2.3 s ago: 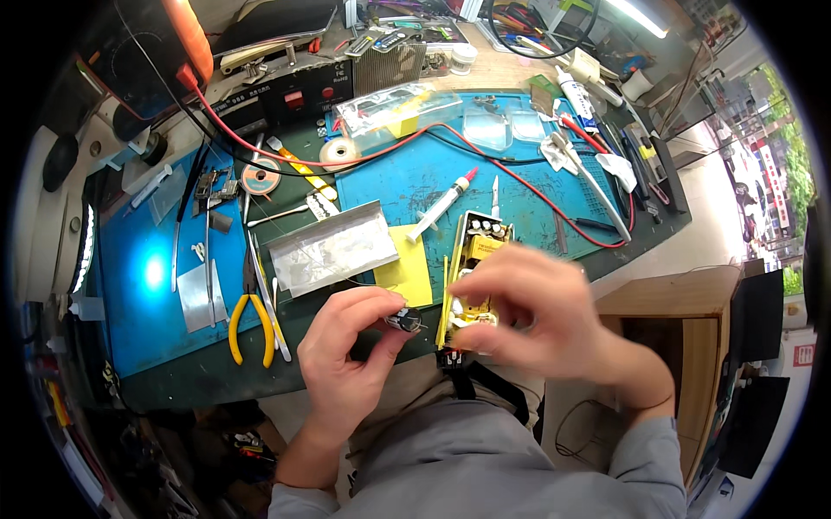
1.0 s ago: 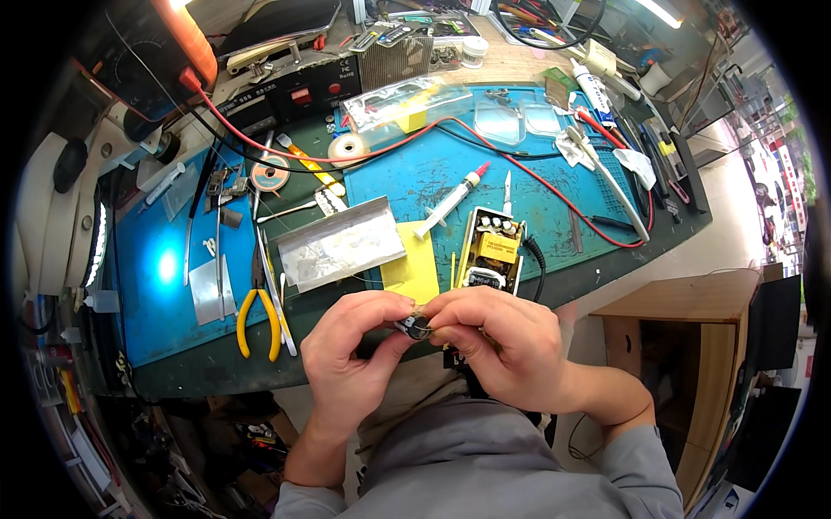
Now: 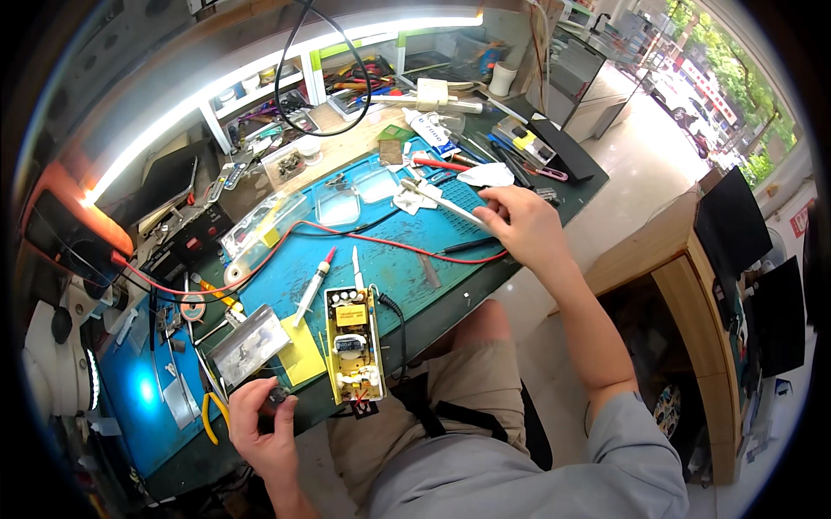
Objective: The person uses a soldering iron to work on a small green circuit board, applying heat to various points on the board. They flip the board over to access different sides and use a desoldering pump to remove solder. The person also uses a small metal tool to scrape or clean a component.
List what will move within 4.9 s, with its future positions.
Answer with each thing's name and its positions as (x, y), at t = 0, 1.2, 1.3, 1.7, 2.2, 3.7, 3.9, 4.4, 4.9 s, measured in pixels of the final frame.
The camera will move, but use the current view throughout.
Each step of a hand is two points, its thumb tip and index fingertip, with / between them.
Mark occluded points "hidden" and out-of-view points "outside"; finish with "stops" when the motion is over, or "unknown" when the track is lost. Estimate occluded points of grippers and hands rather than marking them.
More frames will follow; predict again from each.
small black cylindrical capacitor: (277, 396) (313, 402) (315, 401) (312, 406) (309, 403) (317, 401) (313, 399) stops
white toothbrush: (452, 208) (326, 408) (316, 396) (335, 402) (323, 388) (343, 417) (336, 414) (341, 413) (331, 413)
left hand: (291, 399)/(272, 384) (320, 403)/(298, 402) (321, 401)/(298, 402) (322, 404)/(298, 404) (316, 406)/(297, 396) (322, 409)/(304, 393) stops
right hand: (483, 213)/(486, 198) (405, 438)/(369, 412) (398, 430)/(362, 400) (411, 435)/(380, 408) (402, 421)/(369, 394) (420, 434)/(384, 417) (414, 434)/(379, 415) (414, 432)/(382, 413) (407, 434)/(374, 415)

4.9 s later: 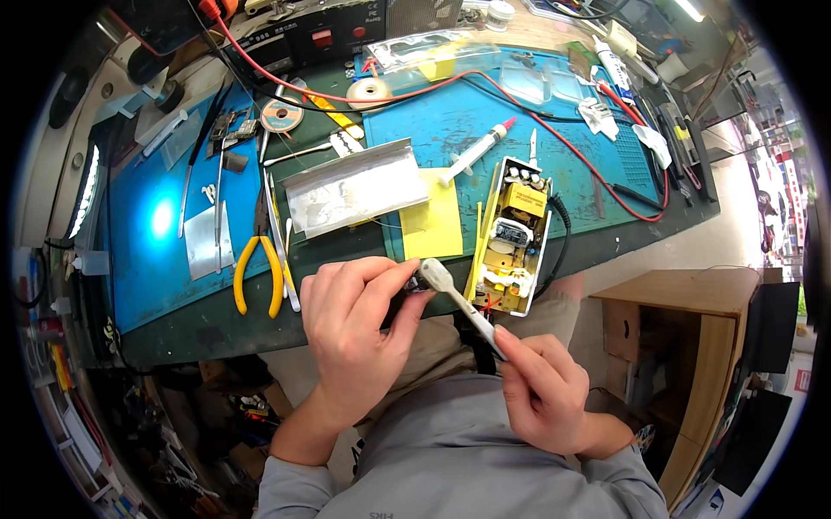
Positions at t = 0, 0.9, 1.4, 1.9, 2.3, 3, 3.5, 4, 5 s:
small black cylindrical capacitor: (415, 282) (416, 286) (431, 311) (459, 336) (460, 337) (484, 355) (605, 237) (578, 176) (578, 176)
white toothbrush: (476, 318) (468, 316) (494, 295) (453, 281) (454, 281) (598, 287) (626, 204) (577, 151) (589, 159)
left hand: (418, 295)/(412, 267) (415, 297)/(407, 273) (422, 318)/(428, 289) (443, 341)/(454, 313) (438, 341)/(455, 313) (474, 363)/(488, 337) (463, 305)/(470, 288) (455, 286)/(442, 256) (441, 299)/(458, 281)
right hand: (506, 364)/(496, 333) (498, 363)/(487, 326) (503, 346)/(511, 306) (474, 340)/(482, 320) (478, 338)/(486, 327) (541, 354)/(552, 334) (593, 254)/(611, 232) (568, 193)/(591, 163) (597, 211)/(609, 177)

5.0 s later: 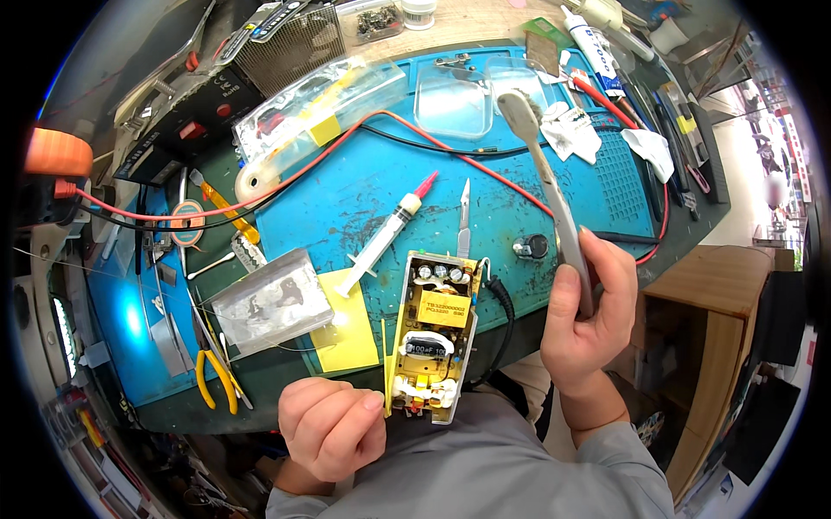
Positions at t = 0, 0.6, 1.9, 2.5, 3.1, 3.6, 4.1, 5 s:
white toothbrush: (556, 201) (568, 187) (578, 225) (558, 192) (545, 201) stops
open power supply with yellow circuit board: (432, 337) (432, 337) (432, 337) (432, 337) (432, 337) (399, 330) (379, 348) (392, 351)
metal scalpel: (464, 234) (464, 234) (464, 234) (464, 234) (464, 234) (464, 234) (451, 274) (536, 299)
left hand: (366, 402)/(374, 396) (356, 381)/(356, 367) (336, 350)/(338, 344) (317, 361)/(302, 323) (459, 414)/(342, 351) (395, 381)/(328, 354) (390, 391)/(308, 384) (402, 394)/(342, 388)
right hand: (564, 271)/(581, 232) (574, 253)/(585, 214) (582, 239)/(577, 205) (566, 233)/(563, 207) (664, 245)/(677, 216) (620, 265)/(625, 245) (473, 280)/(471, 272) (537, 288)/(513, 268)

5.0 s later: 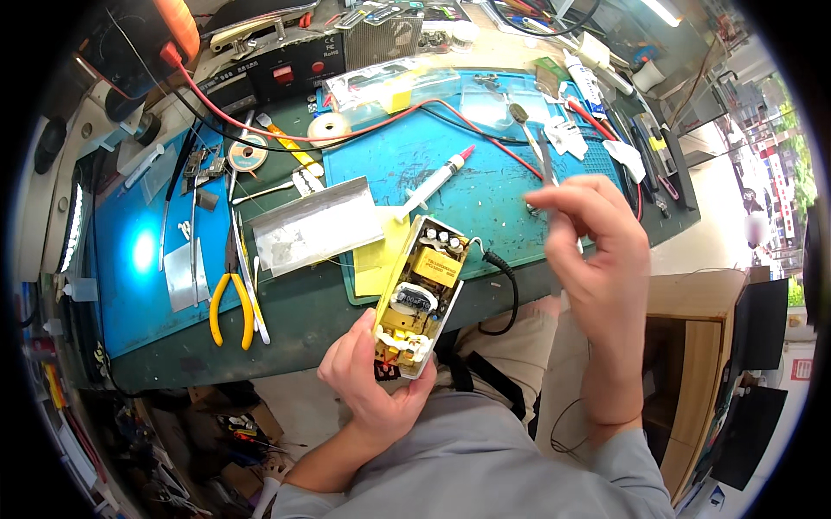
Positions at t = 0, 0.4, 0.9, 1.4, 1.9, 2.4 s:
open power supply with yellow circuit board: (419, 296) (424, 294) (425, 294) (431, 293) (431, 275) (420, 351)
metal scalpel: (552, 221) (536, 280) (511, 368) (514, 354) (583, 345) (625, 327)
left hand: (417, 352)/(373, 322) (441, 357)/(385, 313) (445, 358)/(372, 310) (459, 372)/(382, 311) (413, 329)/(453, 315) (376, 355)/(445, 303)
right hand: (549, 223)/(533, 202) (544, 278)/(518, 264) (481, 377)/(474, 346) (486, 368)/(483, 339) (550, 341)/(553, 321) (595, 315)/(604, 298)

